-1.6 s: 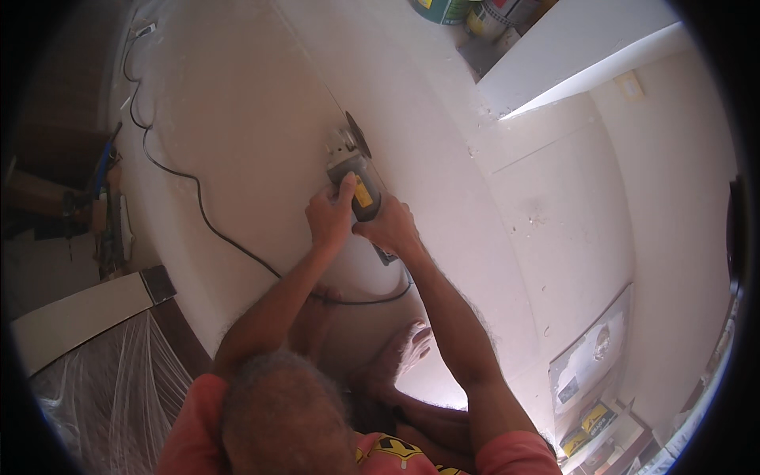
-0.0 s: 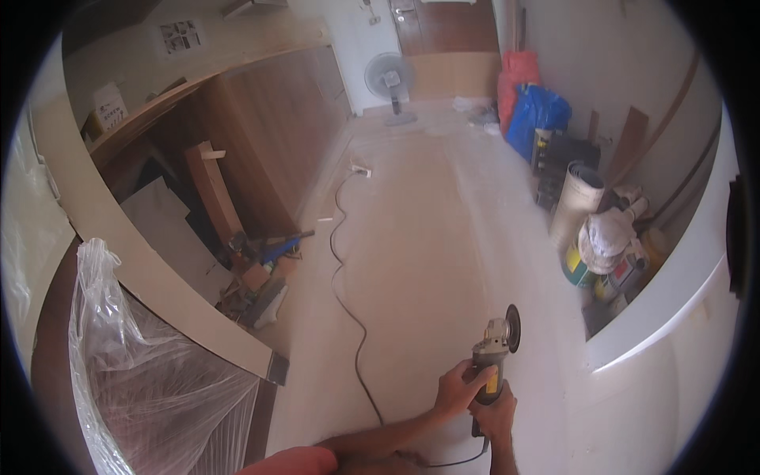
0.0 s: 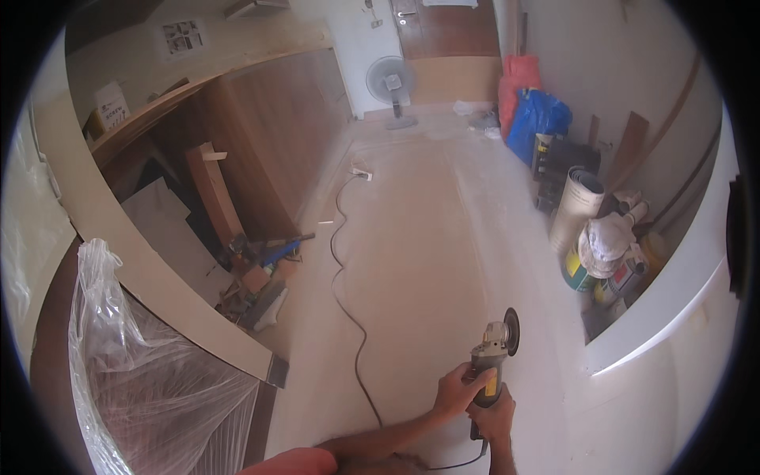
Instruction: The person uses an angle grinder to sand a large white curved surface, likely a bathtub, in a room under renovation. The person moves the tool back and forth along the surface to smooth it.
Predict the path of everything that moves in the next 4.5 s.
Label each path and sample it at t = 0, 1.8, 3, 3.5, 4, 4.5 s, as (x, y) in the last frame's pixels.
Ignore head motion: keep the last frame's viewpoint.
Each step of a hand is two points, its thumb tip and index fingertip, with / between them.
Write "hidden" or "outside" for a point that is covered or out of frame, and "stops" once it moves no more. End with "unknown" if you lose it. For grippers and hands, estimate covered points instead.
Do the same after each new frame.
grey corded angle grinder with yellow label: (488, 372) (461, 363) (493, 447) (429, 466) (452, 468) (446, 457)
left hand: (492, 373)/(482, 370) (452, 378)/(464, 356) (498, 462)/(495, 448) outside/(432, 470) (449, 473)/(448, 462) (452, 464)/(450, 450)
right hand: (464, 401)/(485, 391) (437, 391)/(454, 390) outside/(475, 462) outside outside outside/(445, 473)

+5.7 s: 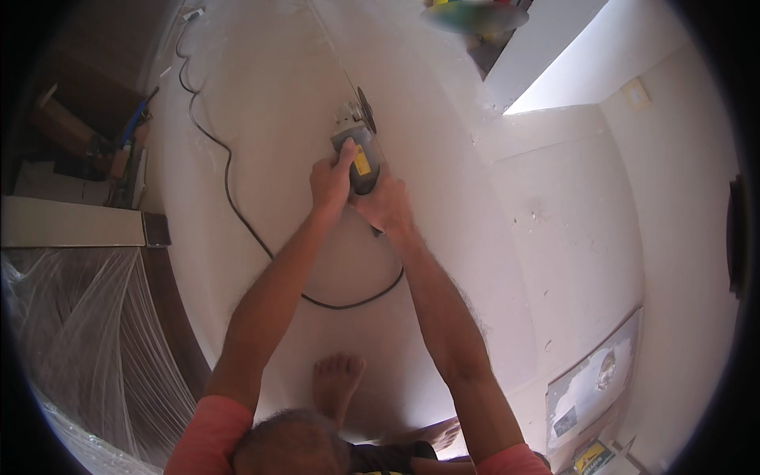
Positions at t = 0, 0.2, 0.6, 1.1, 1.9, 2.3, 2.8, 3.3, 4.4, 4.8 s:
grey corded angle grinder with yellow label: (359, 153) (359, 153) (359, 153) (358, 151) (358, 151) (358, 153) (359, 154) (360, 157) (363, 160) (366, 167)
right hand: (354, 200)/(377, 176) (354, 200)/(377, 177) (354, 199)/(377, 177) (353, 199)/(376, 175) (351, 199)/(377, 175) (354, 200)/(378, 176) (355, 202)/(378, 179) (356, 205)/(379, 181) (357, 209)/(380, 188) (362, 213)/(383, 192)

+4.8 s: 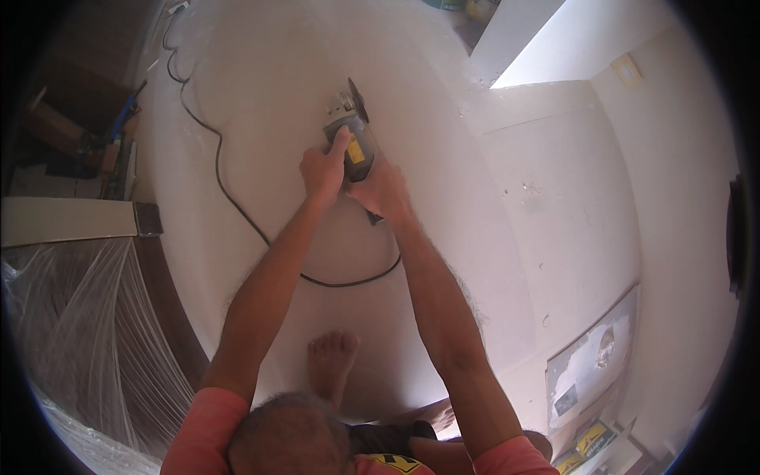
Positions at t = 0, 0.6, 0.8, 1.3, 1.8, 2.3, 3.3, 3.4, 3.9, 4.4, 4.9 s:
grey corded angle grinder with yellow label: (353, 144) (351, 144) (350, 143) (353, 148) (355, 154) (355, 152) (359, 160) (359, 161) (359, 158) (360, 163) (360, 167)
left hand: (348, 129)/(342, 152) (347, 131)/(340, 154) (346, 130)/(339, 154) (347, 135)/(340, 159) (349, 140)/(343, 162) (350, 139)/(342, 162) (353, 145)/(346, 166) (354, 147)/(347, 169) (354, 145)/(347, 171) (353, 147)/(348, 176) (354, 153)/(349, 178)
right hand: (350, 189)/(371, 167) (349, 192)/(370, 170) (348, 190)/(369, 167) (349, 195)/(371, 173) (353, 200)/(373, 178) (352, 199)/(372, 180) (355, 206)/(376, 184) (355, 208)/(377, 185) (356, 205)/(376, 186) (356, 211)/(378, 189) (358, 215)/(378, 194)

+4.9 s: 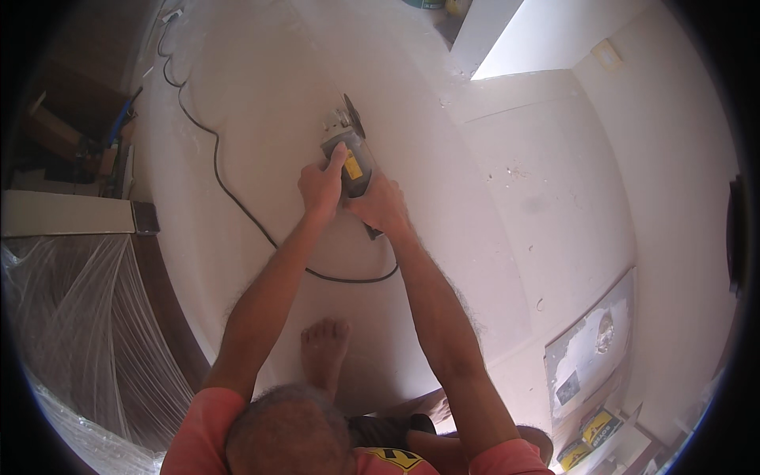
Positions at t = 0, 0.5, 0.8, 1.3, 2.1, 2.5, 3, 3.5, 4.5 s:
grey corded angle grinder with yellow label: (349, 159) (350, 157) (351, 161) (351, 165) (352, 163) (353, 167) (354, 169) (355, 169) (354, 176)
left hand: (343, 145)/(340, 171) (343, 144)/(338, 170) (345, 147)/(341, 171) (345, 151)/(341, 173) (344, 150)/(340, 174) (346, 153)/(343, 176) (347, 154)/(343, 177) stops
right hand: (349, 204)/(368, 185) (348, 203)/(367, 183) (350, 205)/(369, 185) (351, 212)/(370, 191) (350, 209)/(370, 189) (352, 215)/(371, 193) (353, 216)/(371, 195) (352, 217)/(373, 195) (355, 224)/(374, 202)

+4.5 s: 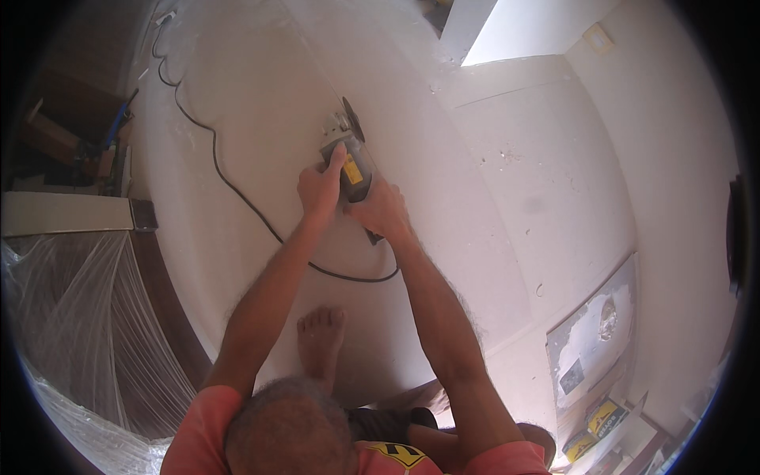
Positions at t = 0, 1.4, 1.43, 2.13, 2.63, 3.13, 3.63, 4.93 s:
left hand: (343, 147)/(338, 172) (342, 146)/(324, 158) (343, 146)/(324, 157) (343, 150)/(328, 160) (343, 149)/(327, 159) (348, 153)/(332, 165) (345, 151)/(329, 161) (347, 158)/(330, 169)
right hand: (349, 211)/(368, 189) (350, 214)/(371, 192) (350, 214)/(371, 192) (352, 219)/(372, 197) (351, 218)/(372, 196) (355, 224)/(376, 202) (354, 221)/(373, 198) (356, 229)/(376, 207)

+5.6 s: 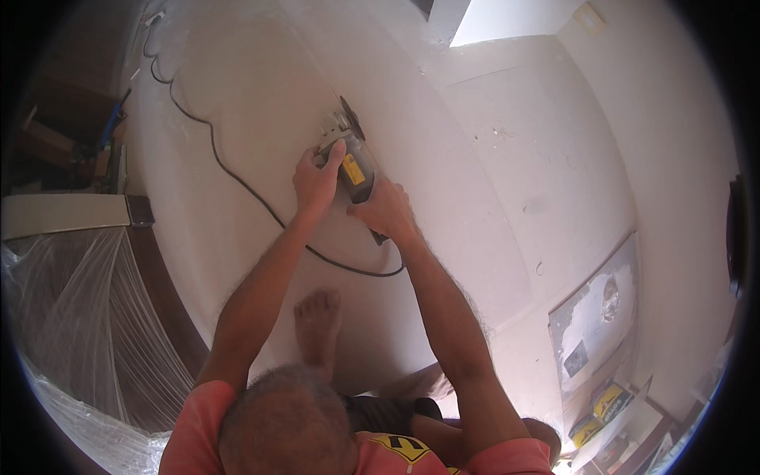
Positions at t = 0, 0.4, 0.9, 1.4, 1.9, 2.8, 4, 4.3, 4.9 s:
grey corded angle grinder with yellow label: (349, 163) (350, 165) (352, 166) (351, 167) (352, 171) (351, 170) (352, 176) (353, 177) (356, 181)
left hand: (342, 142)/(324, 153) (344, 146)/(326, 156) (345, 146)/(328, 157) (343, 147)/(325, 158) (345, 151)/(328, 160) (344, 150)/(328, 160) (345, 155)/(325, 164) (347, 157)/(329, 167) (349, 160)/(329, 169)
right hand: (351, 212)/(372, 189) (355, 216)/(375, 193) (356, 217)/(374, 193) (354, 216)/(374, 194) (357, 223)/(376, 200) (356, 222)/(375, 198) (356, 227)/(376, 203) (358, 229)/(377, 204) (360, 232)/(378, 208)

